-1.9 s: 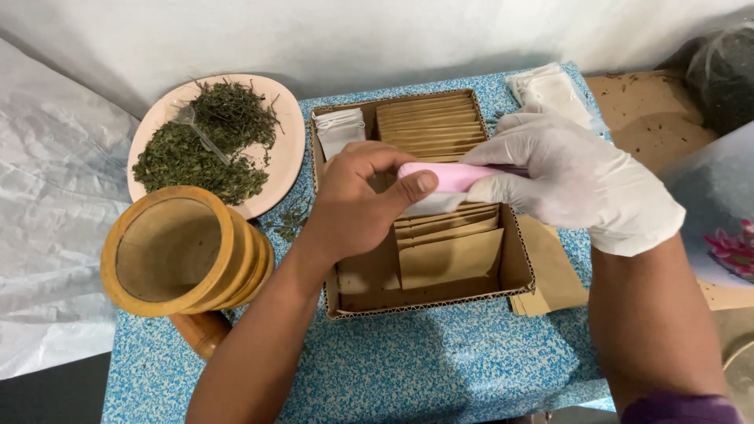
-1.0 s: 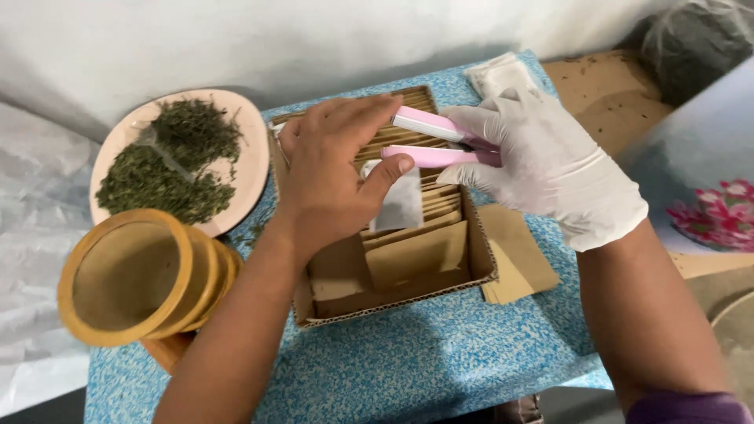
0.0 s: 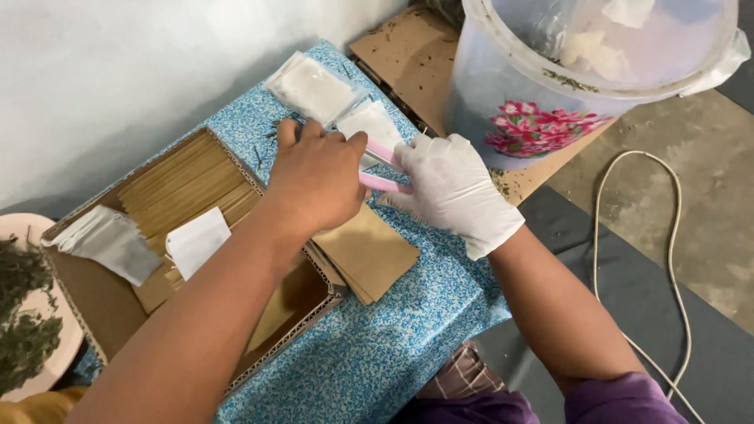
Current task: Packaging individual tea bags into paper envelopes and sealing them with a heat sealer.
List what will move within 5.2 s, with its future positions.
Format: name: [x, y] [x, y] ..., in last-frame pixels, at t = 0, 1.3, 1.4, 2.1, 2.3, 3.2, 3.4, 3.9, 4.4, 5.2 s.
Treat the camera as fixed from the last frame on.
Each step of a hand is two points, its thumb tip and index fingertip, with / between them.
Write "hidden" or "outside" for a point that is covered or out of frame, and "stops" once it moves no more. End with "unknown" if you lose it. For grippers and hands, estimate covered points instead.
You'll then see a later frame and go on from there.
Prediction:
pink heat sealer: [389, 174] [391, 211] stops
brown paper envelope: [365, 250] [335, 171] [287, 169] [96, 299] [96, 281] [29, 277] [16, 278] outside [5, 280] [36, 293]
left hand: [363, 186]/[360, 150] [299, 171]/[296, 136] [254, 165]/[237, 133] [88, 309]/[46, 284] [92, 302]/[11, 249] [76, 294]/outside [36, 280]/outside [12, 271]/outside [34, 263]/outside [19, 247]/outside
right hand: [384, 198]/[409, 173] [363, 163]/[365, 115] [343, 160]/[339, 97] [161, 222]/[120, 183] [171, 207]/[146, 187] [170, 207]/[144, 193] [171, 212]/[143, 200] [170, 228]/[141, 211] [158, 243]/[120, 209] [170, 233]/[119, 220]

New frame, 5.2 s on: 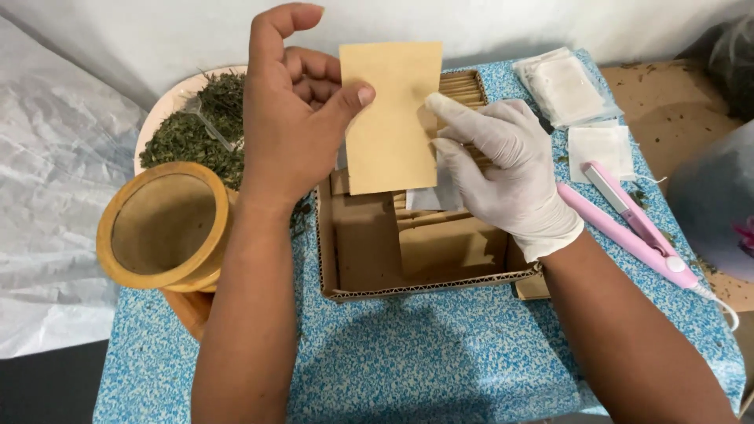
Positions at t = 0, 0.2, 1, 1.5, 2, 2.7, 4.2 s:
brown paper envelope: [390, 118] [390, 122] [387, 134] [380, 142] [395, 106] [396, 104] [402, 118]
left hand: [364, 82]/[318, 24] [363, 88]/[315, 36] [375, 101]/[335, 48] [381, 100]/[352, 62] [423, 155]/[420, 51] [411, 154]/[421, 66] [405, 161]/[408, 68]
right hand: [444, 136]/[439, 101] [438, 153]/[427, 118] [461, 125]/[471, 79] [435, 114]/[408, 67] [412, 91]/[414, 35] [414, 96]/[416, 41] [450, 102]/[411, 38]

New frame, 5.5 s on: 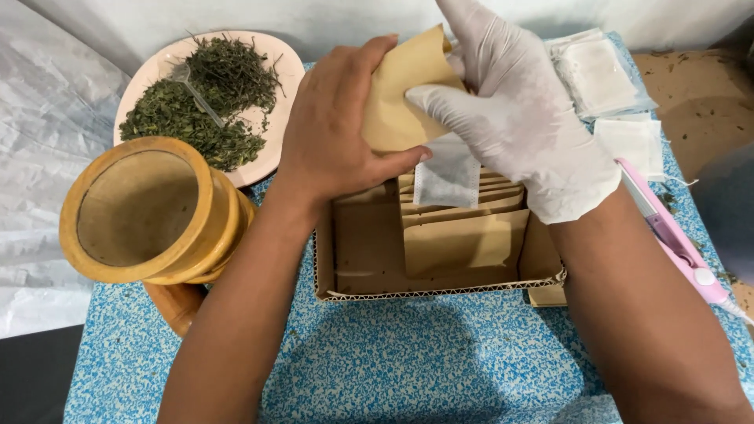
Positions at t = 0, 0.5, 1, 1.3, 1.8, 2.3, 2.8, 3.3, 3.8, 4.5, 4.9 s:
brown paper envelope: [405, 93] [405, 91] [398, 96] [395, 97] [391, 104] [392, 104] [386, 106] [385, 111] [387, 113] [391, 117] [395, 106]
left hand: [430, 152]/[391, 45] [413, 155]/[389, 31] [417, 148]/[386, 37] [424, 150]/[386, 41] [429, 151]/[392, 46] [431, 149]/[397, 50] [430, 145]/[391, 50] [430, 153]/[391, 52] stops
right hand: [418, 98]/outside [473, 88]/[457, 57] [451, 110]/[447, 45] [433, 108]/[430, 21] [438, 117]/outside [449, 116]/outside [426, 128]/outside [431, 97]/outside [428, 97]/outside [429, 98]/outside [440, 91]/outside

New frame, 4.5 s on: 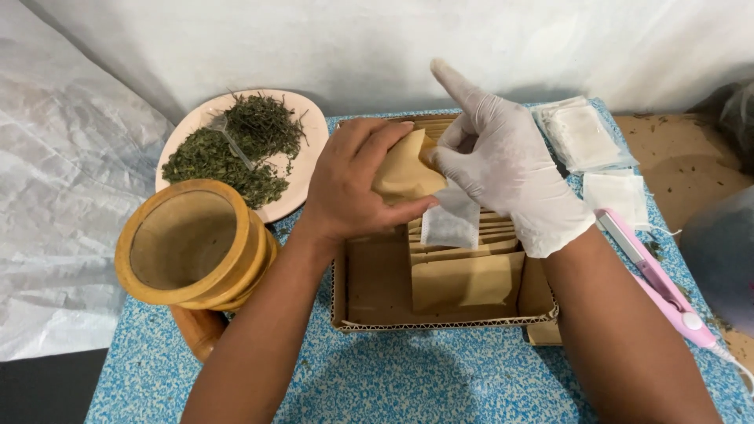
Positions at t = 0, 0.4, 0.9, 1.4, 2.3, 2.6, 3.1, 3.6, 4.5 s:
brown paper envelope: [404, 170] [407, 161] [405, 163] [401, 166] [398, 156] [403, 158] [398, 161] [399, 155] [404, 161]
left hand: [437, 198]/[408, 125] [434, 201]/[405, 115] [433, 197]/[403, 114] [434, 201]/[406, 113] [432, 194]/[386, 94] [434, 197]/[391, 95] [432, 194]/[396, 104] [430, 194]/[382, 97] [435, 206]/[399, 109]
right hand: [436, 156]/[437, 65] [446, 150]/[444, 63] [446, 148]/[445, 59] [441, 179]/[427, 90] [403, 181]/[419, 65] [413, 169]/[413, 85] [418, 168]/[411, 78] [457, 134]/[449, 60] [472, 177]/[422, 133]

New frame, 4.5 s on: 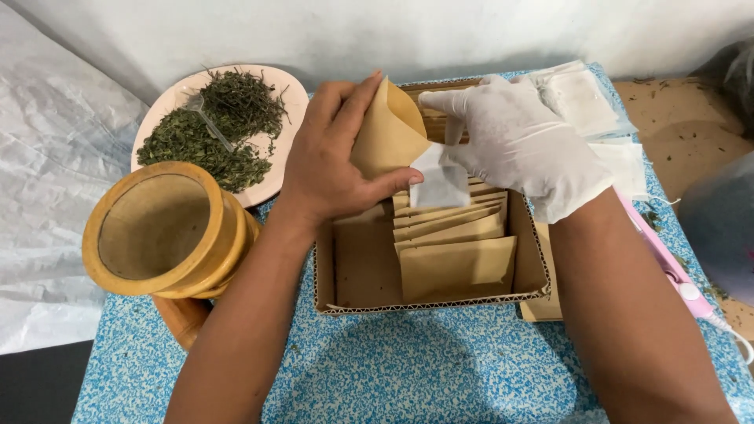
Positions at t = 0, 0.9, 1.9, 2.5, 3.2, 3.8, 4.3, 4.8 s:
filled white tea bag: [439, 175] [449, 72] [410, 79] [414, 87] [410, 93] [399, 107] [404, 111] hidden
left hand: [422, 181]/[378, 75] [423, 185]/[382, 97] [426, 186]/[377, 90] [425, 184]/[379, 86] [426, 184]/[379, 89] [426, 187]/[380, 92] [425, 189]/[384, 93] [416, 184]/[387, 92]
right hand: [460, 149]/[407, 103] [453, 62]/[474, 20] [415, 90]/[439, 48] [419, 96]/[420, 22] [423, 91]/[427, 29] [414, 122]/[403, 47] [418, 125]/[414, 43] [410, 130]/[403, 44]

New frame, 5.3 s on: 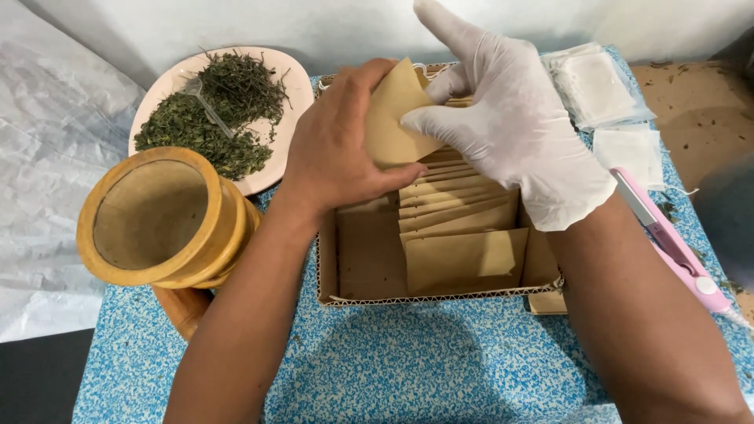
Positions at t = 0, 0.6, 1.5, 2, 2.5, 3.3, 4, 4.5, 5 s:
right hand: [416, 120]/[427, 4] [412, 131]/[405, 18] [410, 138]/outside [408, 131]/outside [411, 126]/[415, 2] [420, 89]/[404, 11] [415, 92]/outside [411, 115]/[397, 16] [391, 129]/[382, 55]

